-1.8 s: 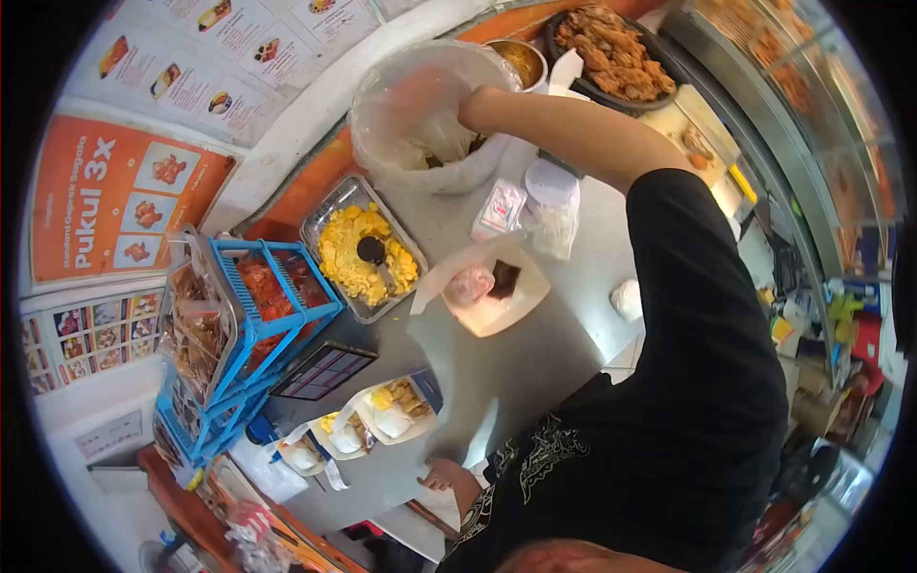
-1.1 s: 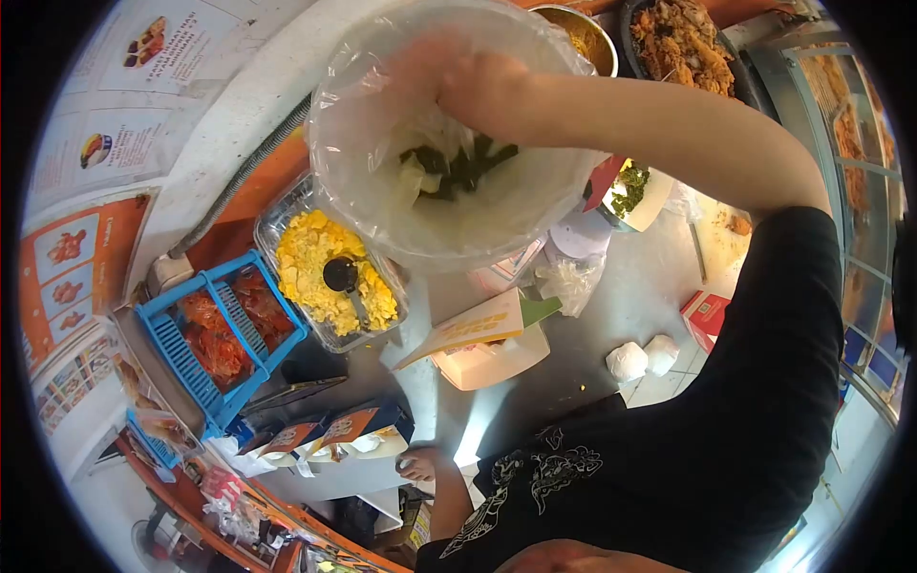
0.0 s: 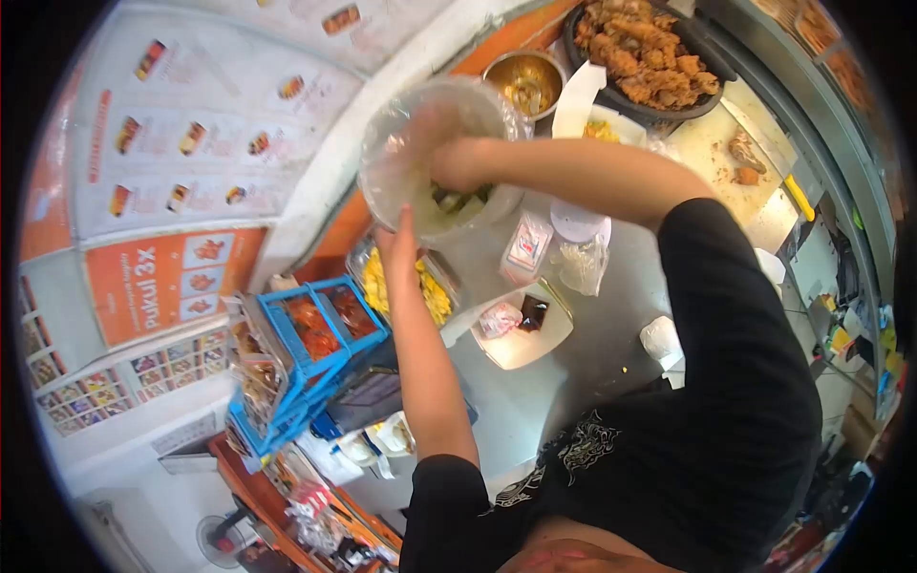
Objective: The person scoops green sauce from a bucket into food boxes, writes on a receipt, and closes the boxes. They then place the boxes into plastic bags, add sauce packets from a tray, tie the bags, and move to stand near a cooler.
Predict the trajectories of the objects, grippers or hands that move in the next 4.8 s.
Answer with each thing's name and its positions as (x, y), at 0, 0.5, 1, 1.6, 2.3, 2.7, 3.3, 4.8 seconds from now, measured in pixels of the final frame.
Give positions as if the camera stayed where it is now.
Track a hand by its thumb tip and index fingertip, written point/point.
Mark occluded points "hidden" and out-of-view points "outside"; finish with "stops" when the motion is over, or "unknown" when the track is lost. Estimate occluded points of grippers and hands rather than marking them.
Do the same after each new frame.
translucent plastic bucket: (444, 158) (460, 187) (454, 216) (454, 223) (445, 224) (405, 244) (384, 406) (391, 530)
black long-handled spoon: hidden hidden (430, 176) (456, 217) (467, 221) (441, 344) (422, 373) (457, 445)
left hand: (410, 205)/(402, 216) (395, 231)/(384, 229) (396, 252)/(379, 246) (396, 241)/(380, 229) (384, 258)/(365, 251) (346, 303)/(329, 303) (339, 439)/(319, 442) (384, 555)/(379, 557)
right hand: (459, 182)/(454, 180) (456, 162)/(455, 158) (459, 190)/(455, 179) (472, 219)/(477, 226) (476, 224)/(470, 227) (483, 351)/(467, 345) (441, 381)/(437, 374) (479, 452)/(466, 445)

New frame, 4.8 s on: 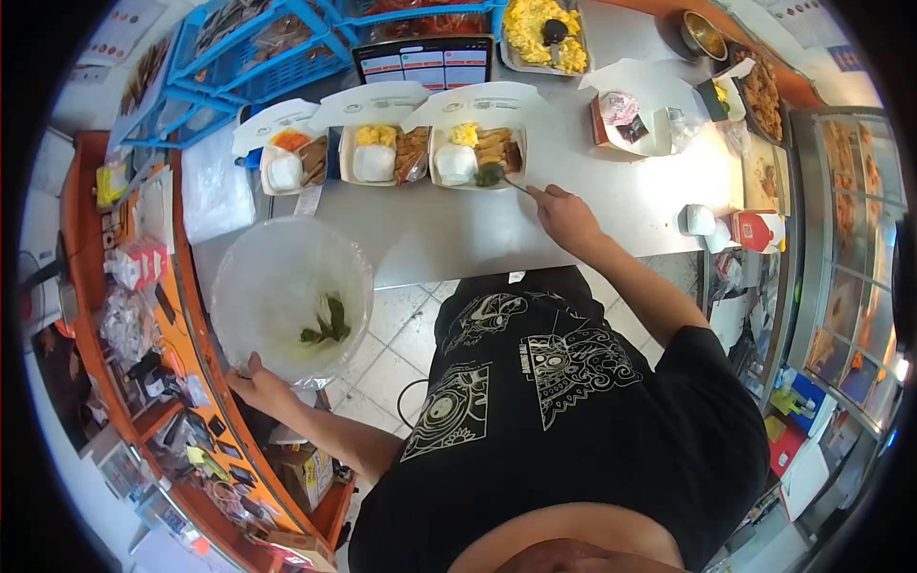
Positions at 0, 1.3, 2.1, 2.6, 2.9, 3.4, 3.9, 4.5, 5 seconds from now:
translucent plastic bucket: (292, 299) (351, 266) (337, 259) (317, 262) (291, 288) (287, 332) (224, 305) (192, 280) (189, 282)
black long-handled spoon: (513, 185) (368, 259) (350, 268) (335, 241) (386, 168) (410, 161) (250, 292) (239, 271) (228, 277)
left hand: (249, 355)/(232, 360) (321, 314)/(305, 313) (311, 306)/(294, 305) (277, 325)/(260, 326) (265, 353)/(252, 359) (271, 399)/(259, 408) (204, 359)/(190, 361) (174, 304)/(161, 300) (171, 302)/(160, 295)
right hand: (542, 204)/(527, 189) (390, 263)/(386, 265) (366, 267)/(354, 273) (377, 240)/(359, 249) (422, 174)/(404, 174) (446, 166)/(430, 156) (278, 295)/(265, 286) (252, 278)/(249, 274) (235, 276)/(234, 278)

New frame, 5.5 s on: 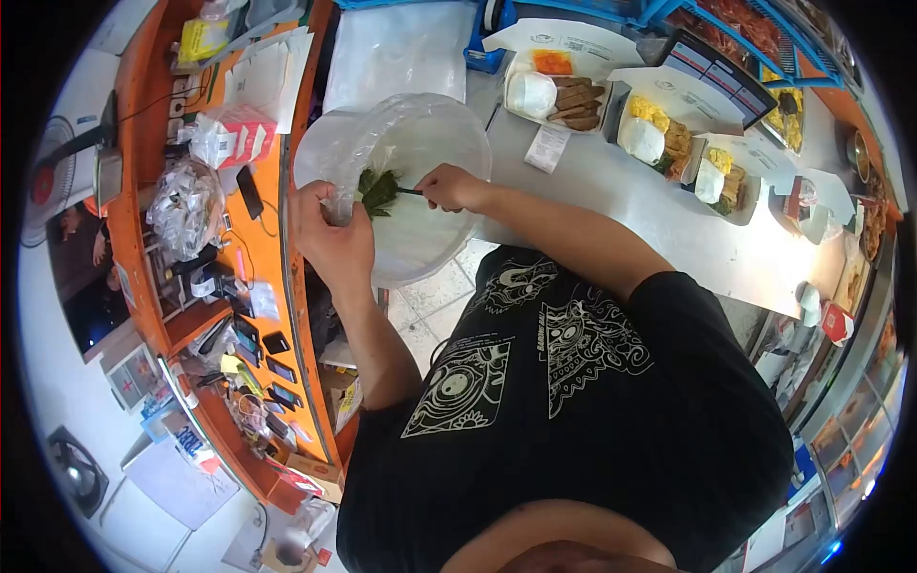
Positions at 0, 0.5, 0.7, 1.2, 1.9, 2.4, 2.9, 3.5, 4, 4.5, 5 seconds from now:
translucent plastic bucket: (397, 188) (386, 183) (377, 181) (367, 178) (451, 174) (895, 227) (857, 134) (845, 135) (845, 135) hidden hidden
black long-handled spoon: (408, 191) (413, 181) (442, 162) (581, 131) (660, 199) hidden hidden hidden hidden hidden hidden
purple pen: (491, 117) (491, 117) (491, 117) (491, 117) (491, 117) (491, 117) (489, 125) (485, 133) (568, 213) (656, 265) (631, 235)
left hand: (350, 205)/(332, 192) (327, 206)/(308, 195) (307, 205)/(288, 195) (290, 207)/(272, 200) (340, 222)/(289, 199) unknown
right hand: (425, 191)/(418, 196) (443, 184)/(424, 185) (487, 169)/(463, 169) (610, 163)/(599, 138) (709, 211)/(690, 161) (819, 336)/(829, 327) (738, 355)/(746, 345) (691, 307)/(671, 301) (547, 197)/(535, 206) (677, 269)/(663, 263) (611, 223)/(617, 219)

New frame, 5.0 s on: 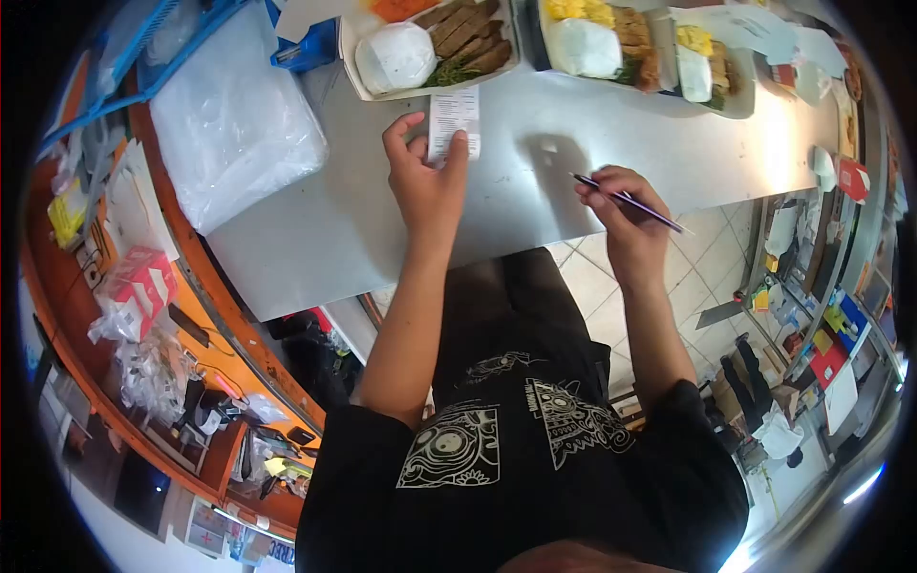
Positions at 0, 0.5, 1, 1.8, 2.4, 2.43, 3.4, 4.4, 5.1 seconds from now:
purple pen: (629, 203) (507, 121) (496, 140) (489, 159) (486, 165) (498, 168) (497, 173) (340, 153) (340, 153)
orange food box with katsu and red sauce: (433, 46) (433, 46) (433, 46) (433, 46) (433, 46) (433, 46) (433, 46) (409, 39) (404, 67)
left hand: (460, 134)/(421, 116) (461, 170)/(458, 151) (462, 170)/(456, 154) (463, 170)/(453, 153) (462, 172)/(442, 154) (462, 172)/(442, 154) (462, 172)/(443, 153) outside (406, 106)/(382, 70)
right hand: (593, 196)/(599, 186) (459, 114)/(472, 111) (463, 124)/(473, 120) (465, 136)/(472, 130) (463, 145)/(472, 138) (464, 145)/(473, 139) (469, 158)/(476, 152) (548, 103)/(553, 53) (428, 59)/(453, 6)

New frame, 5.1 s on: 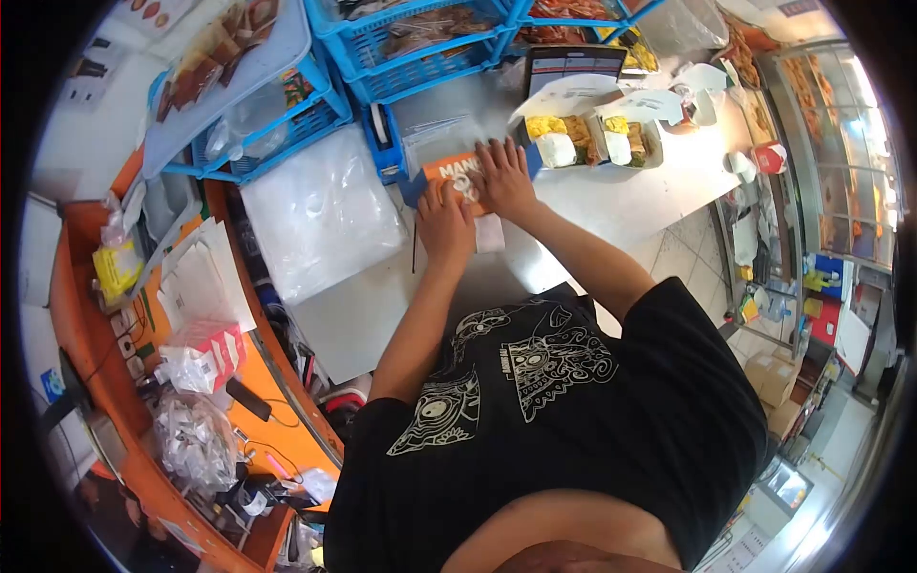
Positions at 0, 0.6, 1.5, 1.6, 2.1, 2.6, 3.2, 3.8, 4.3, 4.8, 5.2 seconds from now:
orange food box with katsu and red sauce: (458, 183) (509, 223) (511, 224) (511, 226) (510, 229) (521, 229) (520, 225) (523, 215) (510, 205) (511, 201) (517, 199)
left hand: (466, 206)/(450, 185) (483, 224)/(461, 204) (472, 226)/(473, 227) (474, 234)/(466, 226) (506, 267)/(535, 227) (513, 258)/(543, 230) (504, 265)/(532, 236) (514, 248)/(521, 237) (520, 236)/(527, 211) stops
right hand: (472, 178)/(482, 145) (539, 222)/(553, 200) (552, 210)/(545, 215) (552, 214)/(545, 213) (537, 258)/(534, 225) (543, 253)/(538, 232) (550, 254)/(547, 232) (412, 152)/(408, 156) (395, 178)/(391, 189) (529, 218)/(545, 192) (543, 237)/(550, 206)

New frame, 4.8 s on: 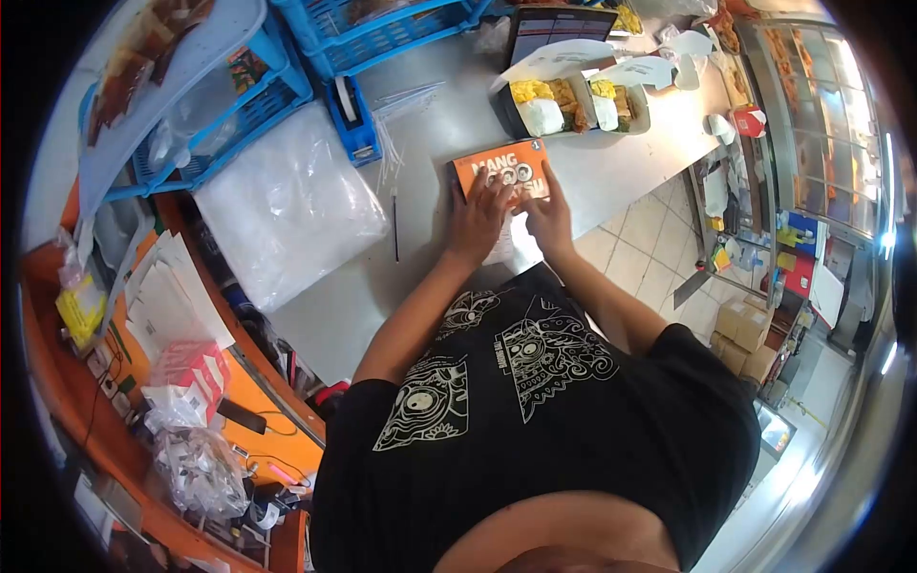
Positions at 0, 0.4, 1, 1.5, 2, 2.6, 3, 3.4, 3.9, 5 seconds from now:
orange food box with katsu and red sauce: (503, 178) (502, 173) (435, 161) stops
orange food box with katsu and egg: (546, 106) (546, 106) (552, 102) (545, 102) (554, 102) (540, 121) (554, 165) (556, 155) (562, 161) (562, 167)
left hand: (506, 209)/(511, 187) (506, 208)/(512, 187) (565, 71)/(562, 41) (565, 70)/(563, 63) (569, 67)/(564, 61) (554, 142)/(537, 105) (544, 169)/(529, 158) (541, 154)/(536, 166) (584, 200)/(575, 142) (584, 204)/(583, 148)
right hand: (521, 194)/(536, 165) (531, 210)/(538, 177) (610, 123)/(606, 118) (582, 120)/(581, 117) (592, 104)/(590, 97) (567, 116)/(581, 86) (597, 164)/(603, 137) (615, 140)/(600, 144) (606, 151)/(599, 130) (607, 151)/(598, 142)

